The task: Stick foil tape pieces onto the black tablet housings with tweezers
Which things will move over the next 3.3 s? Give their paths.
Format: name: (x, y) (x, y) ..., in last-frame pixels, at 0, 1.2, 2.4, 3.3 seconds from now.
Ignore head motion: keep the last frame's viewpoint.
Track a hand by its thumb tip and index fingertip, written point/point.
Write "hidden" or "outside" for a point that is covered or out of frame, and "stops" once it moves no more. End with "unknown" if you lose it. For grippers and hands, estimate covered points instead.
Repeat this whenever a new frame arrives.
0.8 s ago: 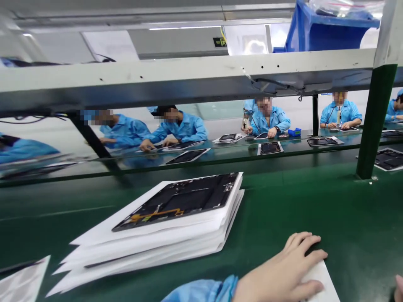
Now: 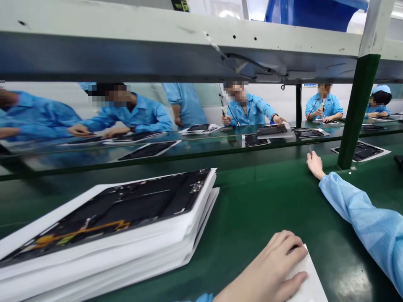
black tablet housing on white sheet: (360, 151) (350, 152) (321, 154) hidden
white backing sheet of foil tape pieces: (305, 281) (301, 276) (300, 284) outside
left hand: (301, 277)/(306, 264) (295, 280)/(305, 268) (294, 273)/(306, 262) (302, 291)/(305, 260)
right hand: (303, 156)/(306, 155) (327, 157)/(330, 153) (297, 157)/(299, 152) unknown

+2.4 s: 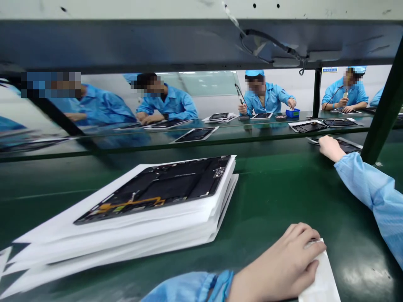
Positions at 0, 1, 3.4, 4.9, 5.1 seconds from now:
black tweezers: hidden hidden (317, 228) hidden (320, 238)
black tablet housing on white sheet: (343, 146) hidden (367, 243) stops
white backing sheet of foil tape pieces: (318, 277) outside outside stops
left hand: (312, 264)/(324, 256) (322, 286)/(324, 255) outside/(327, 272) unknown

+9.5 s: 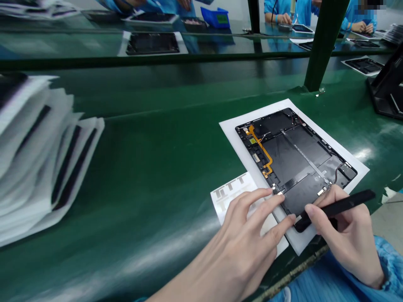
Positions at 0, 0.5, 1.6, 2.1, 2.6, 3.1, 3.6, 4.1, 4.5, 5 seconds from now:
black tweezers: (337, 207) (338, 212) (340, 193) (337, 194) (334, 195) (332, 196) (330, 194) (356, 185) (327, 196) (354, 178)
left hand: (263, 230)/(294, 220) (267, 235)/(295, 223) (276, 237)/(297, 229) (293, 240)/(282, 217) (290, 238)/(298, 226) (284, 232)/(300, 229) (281, 232)/(300, 229) (278, 229)/(299, 226) (279, 230)/(300, 229) (280, 230)/(301, 230)
right hand: (306, 206)/(313, 227) (307, 215)/(312, 228) (316, 196)/(317, 205) unknown

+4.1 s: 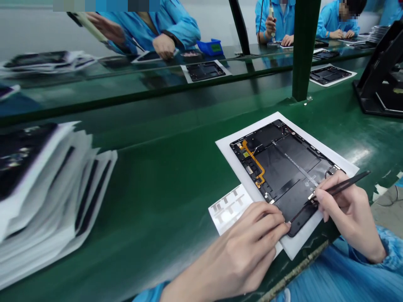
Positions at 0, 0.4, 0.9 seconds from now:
black tweezers: (340, 186) (315, 199) (339, 179)
right hand: (315, 189)/(315, 200) (297, 202)/(299, 213) (318, 182)/(322, 192)

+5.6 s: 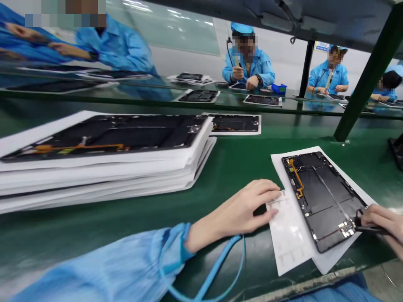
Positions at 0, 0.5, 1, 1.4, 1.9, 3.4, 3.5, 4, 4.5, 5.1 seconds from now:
black tweezers: hidden (324, 172) (280, 181) (281, 177) (279, 177) (359, 236) (358, 236) (359, 236) (360, 234) (354, 235)
left hand: (276, 206)/(283, 197) (281, 220)/(287, 215) (280, 233)/(288, 219) (284, 229)/(287, 216) (284, 229)/(287, 214) (312, 239)/(318, 252) (311, 240)/(318, 253) (305, 244)/(322, 249) (306, 243)/(320, 255) (310, 243)/(320, 255)

